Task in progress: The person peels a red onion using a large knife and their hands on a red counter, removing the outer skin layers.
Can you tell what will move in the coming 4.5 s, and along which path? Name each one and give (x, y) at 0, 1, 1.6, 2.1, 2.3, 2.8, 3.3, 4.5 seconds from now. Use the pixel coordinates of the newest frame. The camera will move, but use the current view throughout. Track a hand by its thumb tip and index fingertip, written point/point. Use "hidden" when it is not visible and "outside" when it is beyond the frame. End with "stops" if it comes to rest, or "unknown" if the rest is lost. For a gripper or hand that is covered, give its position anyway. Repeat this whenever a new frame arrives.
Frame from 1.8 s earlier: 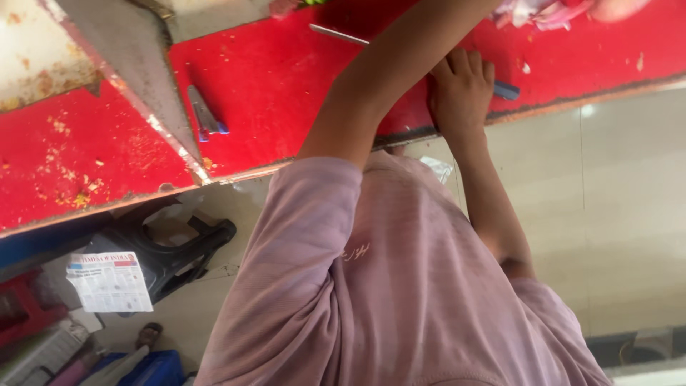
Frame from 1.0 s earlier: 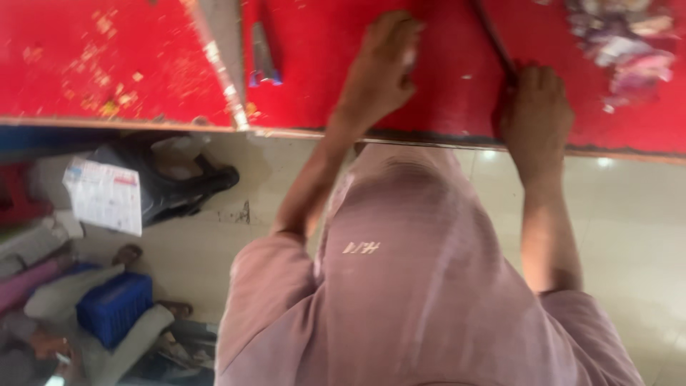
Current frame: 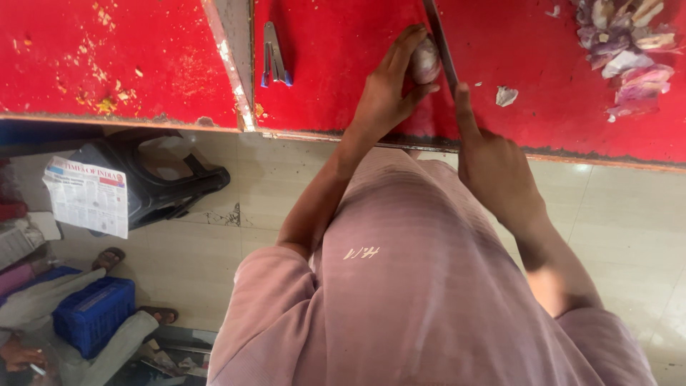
large knife: (442, 45) (475, 43) (458, 43) (439, 48) (440, 40) (446, 43) (449, 73) (423, 38)
red onion: (424, 60) (392, 69) (446, 54) (424, 77) (427, 72) (435, 75) (435, 61) (408, 58)
purple onion end slice: hidden (463, 25) outside stops
left hand: (437, 85)/(422, 31) (395, 97)/(390, 43) (441, 94)/(444, 28) (435, 102)/(419, 43) (437, 96)/(420, 38) (435, 99)/(434, 40) (436, 87)/(432, 28) (420, 83)/(405, 27)
right hand: (471, 140)/(468, 81) (504, 136)/(495, 83) (470, 137)/(479, 82) (465, 138)/(473, 89) (468, 142)/(471, 89) (472, 151)/(471, 94) (464, 164)/(464, 107) (451, 139)/(452, 89)

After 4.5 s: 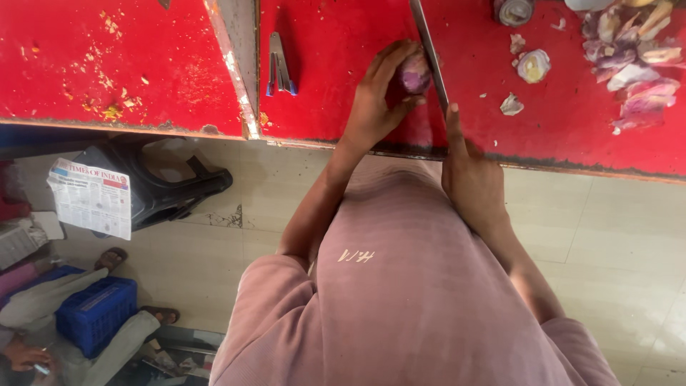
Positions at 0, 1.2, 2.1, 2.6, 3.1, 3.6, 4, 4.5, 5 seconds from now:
large knife: (431, 54) (437, 94) (410, 139) (439, 78) (501, 45) (416, 83) (414, 77) (465, 60) (467, 52)
red onion: (415, 73) (393, 81) (435, 156) (441, 118) (426, 83) (436, 115) (434, 121) (438, 99) (435, 100)
curled onion ring slice: hidden (442, 53) (480, 47) stops
left hand: (427, 98)/(413, 43) (402, 103)/(374, 59) (426, 187)/(463, 119) (446, 147)/(461, 90) (410, 110)/(428, 48) (422, 153)/(453, 76) (419, 157)/(453, 78) (431, 124)/(439, 61) (414, 128)/(435, 67)
right hand: (457, 154)/(459, 106) (465, 177)/(459, 132) (451, 184)/(503, 147) (464, 134)/(508, 145) (466, 118)/(524, 112) (433, 137)/(478, 132) (437, 153)/(497, 131) (460, 129)/(486, 134) (444, 135)/(504, 123)

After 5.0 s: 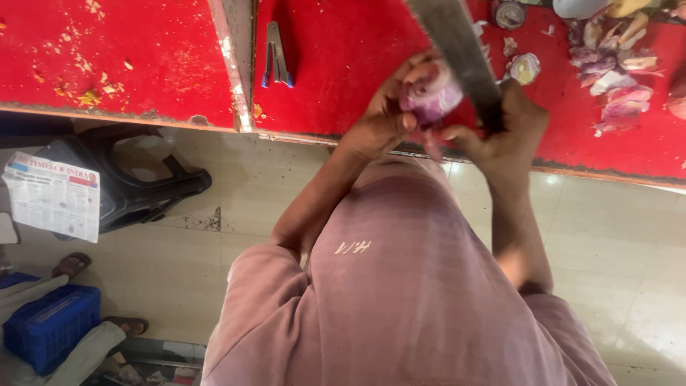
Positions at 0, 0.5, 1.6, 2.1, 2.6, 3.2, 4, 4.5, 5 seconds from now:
large knife: (461, 48) (482, 42) (382, 162) (467, 42) (415, 102) (439, 66) (554, 48) (515, 37) (477, 60)
red onion: (431, 92) (441, 88) (402, 81) (432, 89) (426, 75) (429, 107) (436, 119) (428, 92) (433, 117)
left hand: (411, 118)/(431, 61) (414, 109)/(440, 62) (377, 55)/(398, 53) (412, 79)/(427, 54) (409, 80)/(413, 51) (422, 81)/(434, 68) (427, 99)/(425, 91) (416, 83)/(417, 62) (439, 97)/(452, 87)
right hand: (439, 128)/(494, 118) (452, 105)/(458, 108) (421, 170)/(446, 163) (439, 121)/(484, 110) (426, 137)/(470, 135) (440, 135)/(475, 115) (526, 117)/(530, 125) (485, 119)/(495, 114) (462, 136)/(468, 141)

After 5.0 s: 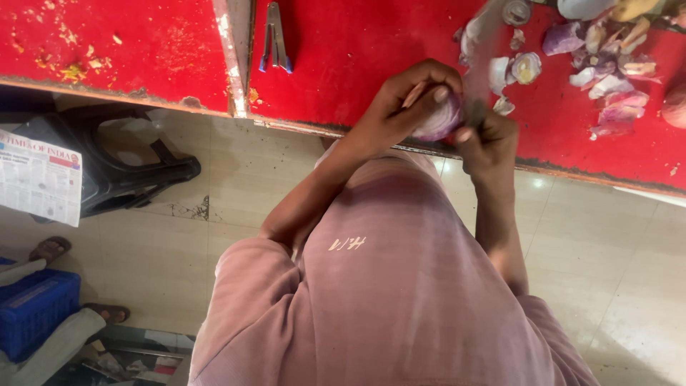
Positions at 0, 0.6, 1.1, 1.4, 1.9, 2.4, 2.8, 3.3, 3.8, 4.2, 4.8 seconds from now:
large knife: (482, 59) (490, 69) (552, 42) (518, 49) (409, 96) (469, 56) (404, 78) (476, 57) (434, 71) (484, 105) (524, 55)
red onion: (437, 114) (445, 116) (420, 56) (439, 102) (439, 82) (441, 103) (447, 91) (436, 97) (437, 120) (424, 85) (453, 94)
left hand: (445, 94)/(458, 84) (451, 98)/(456, 78) (414, 65)/(408, 16) (430, 72)/(451, 65) (424, 72)/(438, 58) (433, 71)/(454, 80) (419, 75)/(445, 84) (420, 68)/(446, 96) (438, 100)/(449, 102) (404, 66)/(423, 70) (444, 111)/(456, 62)
right hand: (464, 135)/(467, 140) (460, 138)/(464, 145) (558, 98)/(554, 118) (495, 135)/(495, 124) (432, 137)/(441, 138) (428, 136)/(465, 112) (431, 124)/(454, 125) (446, 128)/(495, 126) (442, 126)/(475, 126) (487, 138)/(471, 148) (488, 116)/(484, 121)

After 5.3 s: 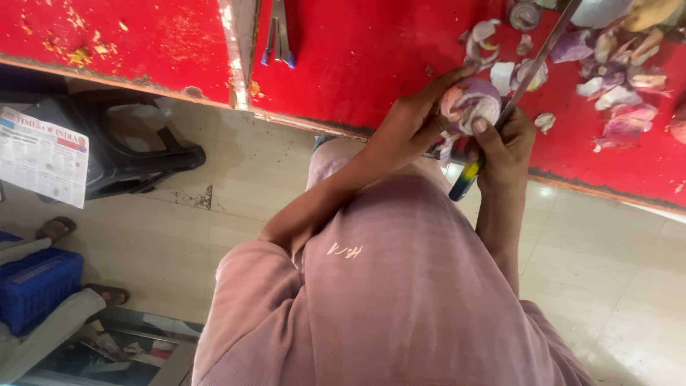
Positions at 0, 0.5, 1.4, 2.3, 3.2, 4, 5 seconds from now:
large knife: (541, 59) (517, 66) (543, 59) (558, 65) (540, 47) (446, 62) (443, 105)
red onion: (472, 105) (459, 122) (477, 112) (488, 107) (448, 79) (428, 83) (413, 61)
white onion peel: (481, 122) (481, 122) (481, 122) (481, 122) (481, 122) (481, 122) (472, 139)
left hand: (454, 116)/(465, 67) (453, 75)/(459, 76) (460, 119)/(484, 77) (451, 116)/(487, 68) (428, 95)/(470, 49) (433, 108)/(425, 59) (411, 88)/(402, 50)
right hand: (479, 119)/(482, 110) (465, 145)/(467, 120) (483, 120)/(489, 113) (504, 112)/(497, 103) (513, 89)/(518, 85) (452, 153)/(467, 110) (462, 195)/(456, 150)

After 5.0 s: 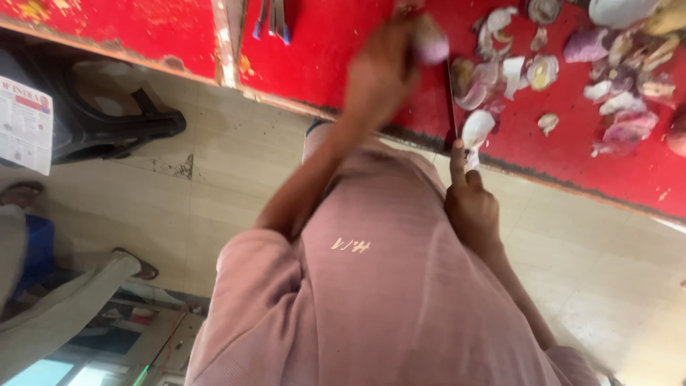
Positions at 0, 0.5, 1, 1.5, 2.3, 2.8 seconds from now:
large knife: (451, 91) (526, 61) (482, 50) (470, 53) (596, 79) (638, 97)
red onion: (429, 41) (444, 48) (433, 56) (438, 55) (497, 57) (524, 42)
purple onion end slice: (543, 10) (549, 6) (565, 4) stops
white onion peel: (477, 129) (539, 101) (546, 100) stops
left hand: (422, 70)/(419, 27) (433, 70)/(435, 29) (429, 83)/(445, 21) (433, 77)/(426, 39) (488, 70)/(511, 34) (522, 54)/(539, 27)
right hand: (461, 186)/(461, 140) (516, 166)/(530, 120) (466, 145)/(492, 101) (457, 148)/(484, 104) (515, 164)/(557, 122) (547, 178)/(605, 150)

